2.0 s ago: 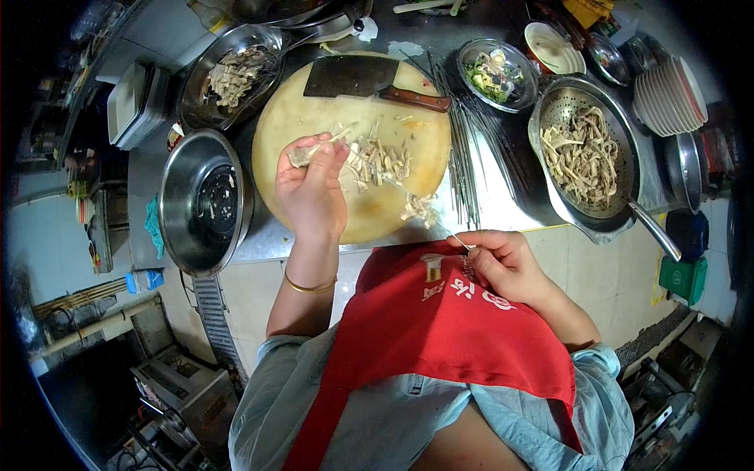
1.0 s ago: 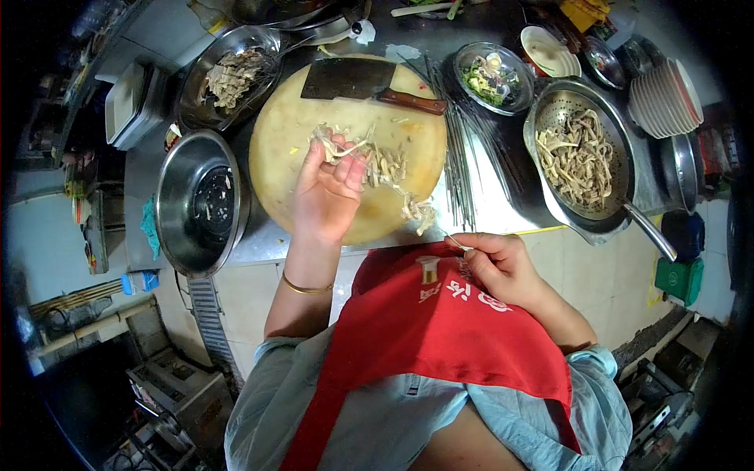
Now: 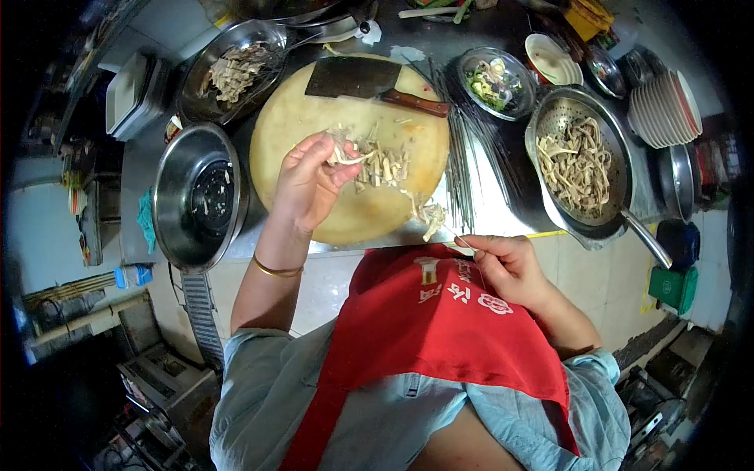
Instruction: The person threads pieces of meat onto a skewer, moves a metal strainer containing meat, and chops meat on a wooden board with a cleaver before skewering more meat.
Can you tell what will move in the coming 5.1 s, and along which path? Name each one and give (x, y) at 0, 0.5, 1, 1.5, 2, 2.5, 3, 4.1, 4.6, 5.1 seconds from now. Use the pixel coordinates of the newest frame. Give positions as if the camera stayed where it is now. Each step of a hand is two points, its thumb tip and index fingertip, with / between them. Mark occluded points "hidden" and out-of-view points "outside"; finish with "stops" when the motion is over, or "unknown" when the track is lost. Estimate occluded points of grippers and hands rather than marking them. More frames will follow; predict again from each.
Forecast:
thin metal skewer: (436, 221) (432, 223) (434, 225) (427, 215) (426, 219) (423, 186) (435, 189) (420, 211) (428, 211) (429, 194)
ragged pale meat strip: (346, 154) (336, 154) (339, 164) (355, 141) (364, 141) (408, 169) (425, 177) hidden hidden hidden
small pale meat piece: hidden hidden hidden hidden hidden hidden hidden (347, 143) (350, 142) (410, 179)
left hand: (323, 139)/(333, 137) (318, 147)/(326, 141) (329, 154)/(340, 151) (340, 140)/(353, 137) (344, 135)/(355, 128) (389, 157)/(396, 152) (373, 178)/(377, 170) (333, 143)/(342, 143) (336, 140)/(343, 137) (392, 166)/(400, 163)
right hand: (482, 255)/(463, 241) (480, 257)/(460, 243) (483, 258)/(463, 246) (467, 254)/(446, 242) (465, 254)/(447, 244) (463, 232)/(441, 225) (467, 223)/(450, 217) (453, 238)/(436, 232) (460, 239)/(443, 235) (462, 227)/(442, 220)

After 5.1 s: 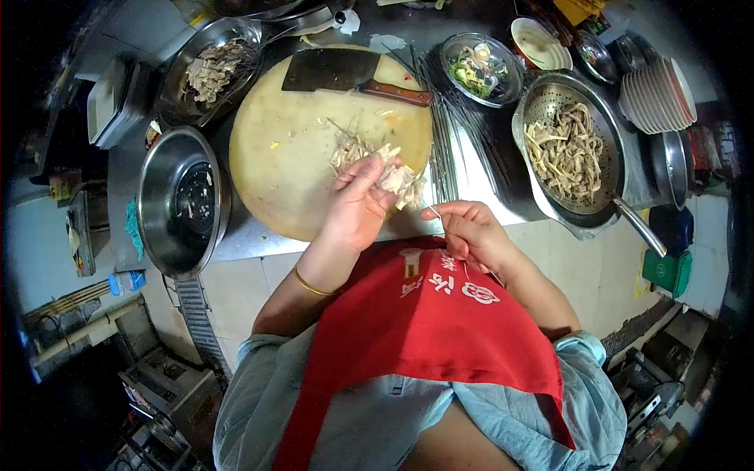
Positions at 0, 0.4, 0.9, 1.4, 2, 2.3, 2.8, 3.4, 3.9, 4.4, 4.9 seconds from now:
thin metal skewer: (411, 191) (434, 186) (430, 201) (418, 203) (425, 194) (431, 184) (389, 184) (299, 184) (256, 140) (201, 66) hidden
small pale meat piece: (390, 175) (418, 163) (411, 174) hidden hidden hidden hidden hidden hidden hidden hidden
tapered pale meat strip: hidden hidden (338, 125) (338, 135) (383, 155) (385, 141) (342, 143) (267, 148) (222, 108) hidden hidden
left hand: (371, 163)/(379, 159) (335, 147)/(337, 136) (330, 123)/(341, 115) (328, 133)/(342, 129) (369, 144)/(379, 145) (398, 150)/(409, 142) (362, 157)/(374, 148) (286, 168)/(296, 162) (221, 178)/(243, 160) (167, 244)/(174, 229) (173, 204)/(189, 183)
right hand: (447, 224)/(425, 217) (468, 226)/(448, 217) (462, 233)/(444, 227) (453, 233)/(435, 229) (459, 227)/(439, 223) (460, 213)/(443, 212) (432, 220)/(413, 216) (336, 218)/(322, 212) (286, 173)/(281, 167) (212, 57)/(216, 55) (400, 76)/(409, 80)

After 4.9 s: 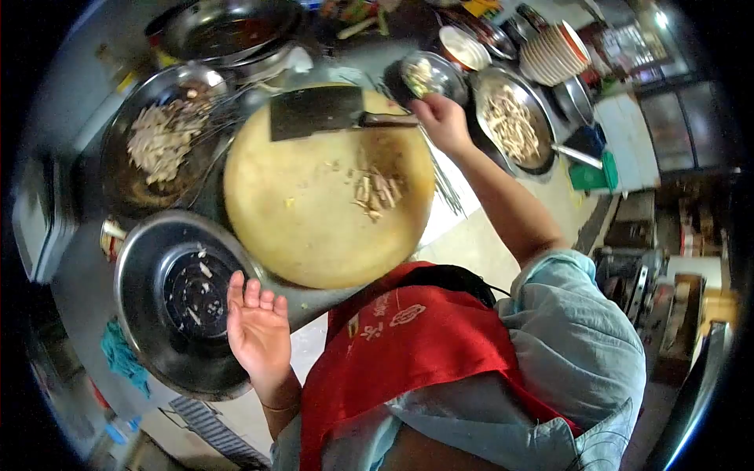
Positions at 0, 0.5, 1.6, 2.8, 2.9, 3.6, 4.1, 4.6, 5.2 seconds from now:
thin metal skewer: hidden hidden (502, 166) (510, 228) (506, 229) (502, 227) (492, 226) (477, 183) (480, 203)
thick pale meat piece: hidden hidden hidden (404, 220) (408, 221) (438, 220) (454, 216) (478, 185) (474, 199)
left hand: (230, 308)/(236, 274) (384, 220)/(387, 194) (369, 192)/(360, 186) (397, 230)/(395, 208) (399, 232)/(399, 209) (435, 223)/(435, 208) (448, 214)/(452, 205) (376, 178)/(368, 172) (383, 163)/(386, 155)
right hand: (414, 106)/(417, 107) (453, 171)/(456, 173) (521, 192)/(512, 186) (534, 228)/(525, 225) (532, 234)/(522, 232) (529, 233)/(515, 229) (522, 235)/(509, 233) (506, 209)/(494, 209) (510, 218)/(496, 217)

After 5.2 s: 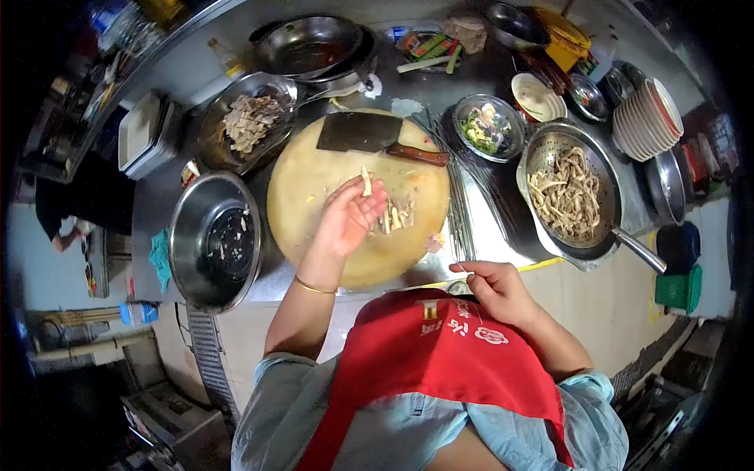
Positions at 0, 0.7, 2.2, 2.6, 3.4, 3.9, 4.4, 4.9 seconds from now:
thin metal skewer: (441, 248) (414, 259) (490, 227) (424, 269) (425, 269) (425, 268) (418, 274) (405, 267)
thick pale meat piece: (435, 243) (407, 255) (485, 220) (417, 264) (417, 263) (417, 263) (411, 268) (398, 264)
slim pale meat strip: (366, 181) (326, 204) (480, 203) (406, 254) hidden hidden hidden hidden
pale meat chunk: hidden hidden hidden (348, 213) (353, 209) (357, 206) (358, 216) (362, 221)
left hand: (358, 183)/(367, 178) (318, 203)/(330, 200) (365, 223)/(362, 215) (338, 214)/(345, 204) (326, 223)/(329, 203) (350, 213)/(350, 197) (345, 211)/(356, 210) (346, 223)/(357, 216)
right hand: (472, 278)/(457, 271) (457, 282)/(441, 274) (502, 266)/(488, 256) (457, 292)/(442, 287) (446, 292)/(432, 287) (457, 292)/(442, 285) (449, 293)/(434, 285) (439, 292)/(425, 289)

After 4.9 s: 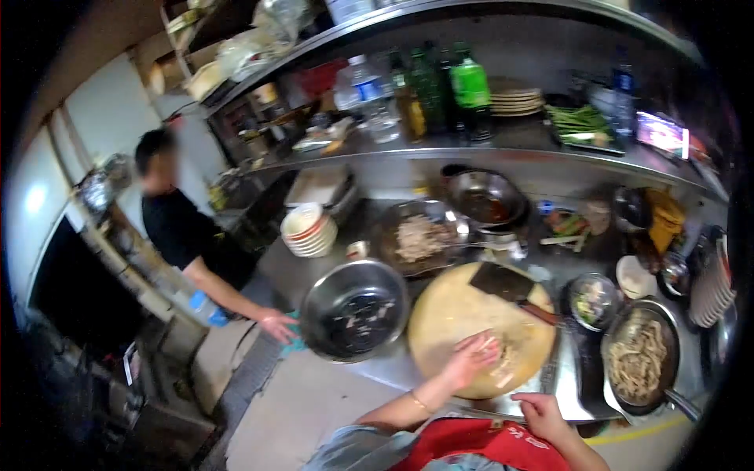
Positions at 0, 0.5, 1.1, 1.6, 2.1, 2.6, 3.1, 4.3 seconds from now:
thin metal skewer: (507, 382) (499, 363) (603, 334) (533, 361) (509, 375) (510, 374) hidden (535, 375)
thick pale meat piece: (503, 378) (552, 360) (603, 333) (532, 359) (506, 372) (507, 370) hidden (534, 369)
pale meat chunk: (490, 341) (494, 359) hidden hidden hidden hidden hidden hidden
thin pale meat strip: hidden hidden hidden hidden (479, 334) (473, 331) hidden (523, 352)
left hand: (479, 339)/(488, 337) (490, 355)/(494, 351) (474, 354)/(483, 353) (482, 360)/(482, 355) (478, 333)/(485, 328) (470, 321)/(478, 323) (472, 325)/(475, 327) (524, 342)/(527, 341)
right hand: (522, 406)/(513, 401) (515, 388)/(507, 385) (591, 373)/(590, 360) (547, 393)/(539, 383) (532, 398)/(522, 391) (532, 398)/(523, 391) (529, 406)/(520, 395) (549, 404)/(544, 391)

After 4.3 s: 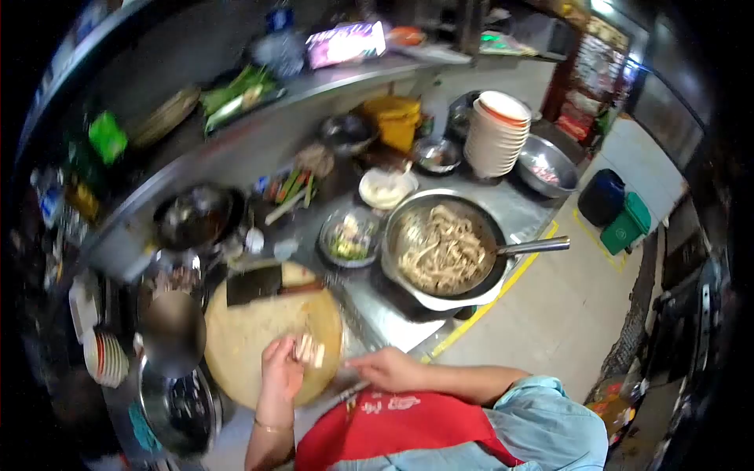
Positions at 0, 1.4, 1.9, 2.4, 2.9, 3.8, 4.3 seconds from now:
thin metal skewer: (324, 359) (307, 364) (301, 369) (307, 367) (304, 364) (305, 361) (300, 353)
thick pale meat piece: (318, 356) (304, 364) (298, 370) (305, 367) (302, 363) (303, 360) (299, 353)
folded pale meat piece: hidden (240, 337) (231, 349) (231, 346) (231, 343) (263, 352) (263, 339)
left hand: (289, 339)/(292, 336) (228, 339)/(238, 333) (219, 353)/(226, 348) (221, 346)/(227, 343) (221, 346)/(228, 338) (246, 346)/(254, 339) (267, 345)/(268, 334)
right hand: (364, 370)/(347, 364) (345, 375)/(331, 375) (340, 379)/(325, 378) (347, 374)/(333, 373) (343, 373)/(329, 370) (343, 370)/(327, 368) (344, 364)/(328, 363)

